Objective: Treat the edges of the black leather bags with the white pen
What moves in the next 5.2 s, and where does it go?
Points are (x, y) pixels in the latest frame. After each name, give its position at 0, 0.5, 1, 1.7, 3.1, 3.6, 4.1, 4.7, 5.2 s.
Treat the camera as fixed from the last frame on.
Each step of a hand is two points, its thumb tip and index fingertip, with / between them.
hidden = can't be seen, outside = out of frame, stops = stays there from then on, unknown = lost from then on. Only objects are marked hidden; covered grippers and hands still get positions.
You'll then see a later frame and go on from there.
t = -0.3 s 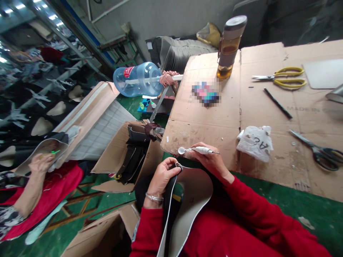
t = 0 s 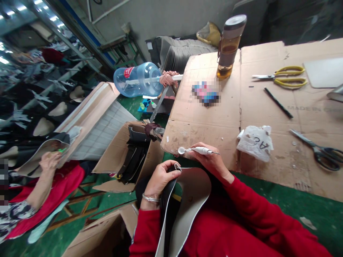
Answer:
white pen: (202, 151) (202, 150) (208, 150) (206, 152) (214, 148) (219, 150) (175, 185) (143, 202) (153, 205)
black leather bag with beige lining: (182, 207) (181, 205) (184, 206) (185, 206) (179, 212) (137, 233) (125, 241) (111, 251) (124, 242)
left hand: (182, 173)/(180, 167) (180, 168)/(181, 167) (180, 168)/(178, 165) (184, 167)/(182, 165) (173, 172)/(173, 168) (113, 181)/(111, 178) unknown
right hand: (191, 152)/(192, 152) (191, 153)/(192, 152) (194, 155)/(194, 155) (194, 159)/(194, 160) (200, 149)/(199, 148) (206, 147)/(204, 138) (166, 189)/(163, 186) (136, 215)/(137, 204) (153, 214)/(147, 208)

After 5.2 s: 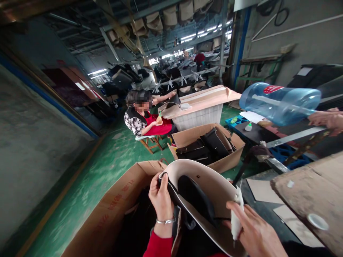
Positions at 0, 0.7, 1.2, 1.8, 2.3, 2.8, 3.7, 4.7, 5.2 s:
white pen: (237, 213) (290, 249) (277, 229) (282, 203) (271, 207) (253, 207) (263, 208) outside outside
black leather bag with beige lining: (204, 206) (211, 218) (218, 235) (217, 216) (225, 242) (210, 238) (228, 248) outside outside
left hand: (166, 175)/(162, 173) (169, 186)/(170, 186) (192, 181)/(193, 178) (186, 194)/(183, 190) unknown
right hand: (231, 219)/(228, 207) (262, 238)/(262, 235) (262, 229)/(259, 228) (264, 199)/(269, 196) (253, 206)/(263, 203) (238, 208)/(245, 206) (243, 203)/(252, 203) outside outside

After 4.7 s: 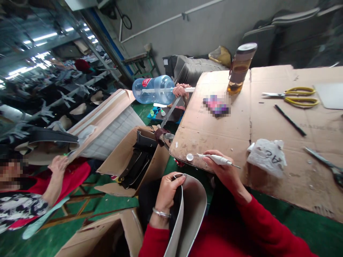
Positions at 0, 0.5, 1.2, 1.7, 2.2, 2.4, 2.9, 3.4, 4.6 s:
white pen: (219, 160) (211, 158) (210, 159) (217, 159) (213, 161) (215, 160) (212, 161) (210, 165) (214, 160)
black leather bag with beige lining: (185, 214) (186, 212) (187, 216) (191, 221) (193, 224) (196, 224) (189, 219) (189, 220) (181, 220)
left hand: (187, 178)/(186, 179) (196, 175)/(195, 175) (194, 173)/(195, 172) (198, 177)/(197, 176) (199, 182)/(198, 183) (200, 184)/(198, 185) (193, 174)/(193, 173) (191, 173)/(190, 170) (191, 175)/(187, 169)
right hand: (204, 159)/(204, 157) (200, 159)/(201, 158) (199, 159)/(200, 159) (205, 160)/(205, 167) (204, 162)/(207, 170) (206, 160)/(210, 169) (200, 161)/(201, 158) (198, 164)/(198, 164) (203, 165)/(203, 168)

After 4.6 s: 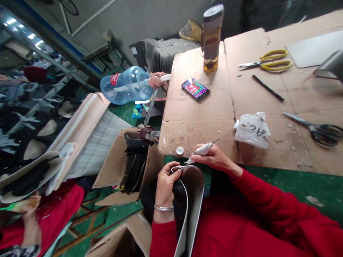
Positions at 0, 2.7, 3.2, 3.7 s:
white pen: (202, 150) hidden hidden (135, 217)
black leather bag with beige lining: (186, 208) (136, 174) (136, 153) (136, 153)
left hand: (183, 170)/(179, 164) (7, 255)/(10, 252) (141, 247)/(132, 242) outside/(152, 247)

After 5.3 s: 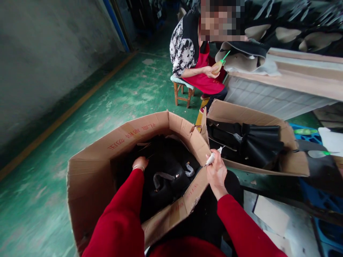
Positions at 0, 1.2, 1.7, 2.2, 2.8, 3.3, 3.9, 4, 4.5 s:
white pen: (213, 157) hidden hidden outside outside hidden hidden hidden hidden
black leather bag with beige lining: (155, 175) outside hidden hidden hidden hidden hidden hidden hidden

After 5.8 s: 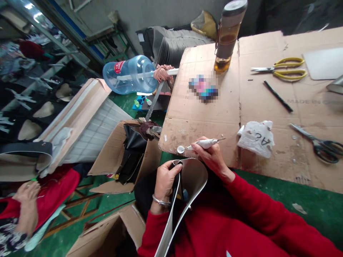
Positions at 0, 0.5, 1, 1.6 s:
white pen: (205, 143) (206, 146) (203, 150) (208, 145)
black leather bag with beige lining: (183, 196) (188, 198) (193, 206) (179, 222)
left hand: (184, 165)/(183, 163) (189, 169)/(188, 167) (192, 176)/(192, 175) (185, 192)/(184, 193)
right hand: (193, 146)/(193, 150) (194, 151)/(195, 156) (194, 156)/(198, 162) (195, 148)/(196, 151)

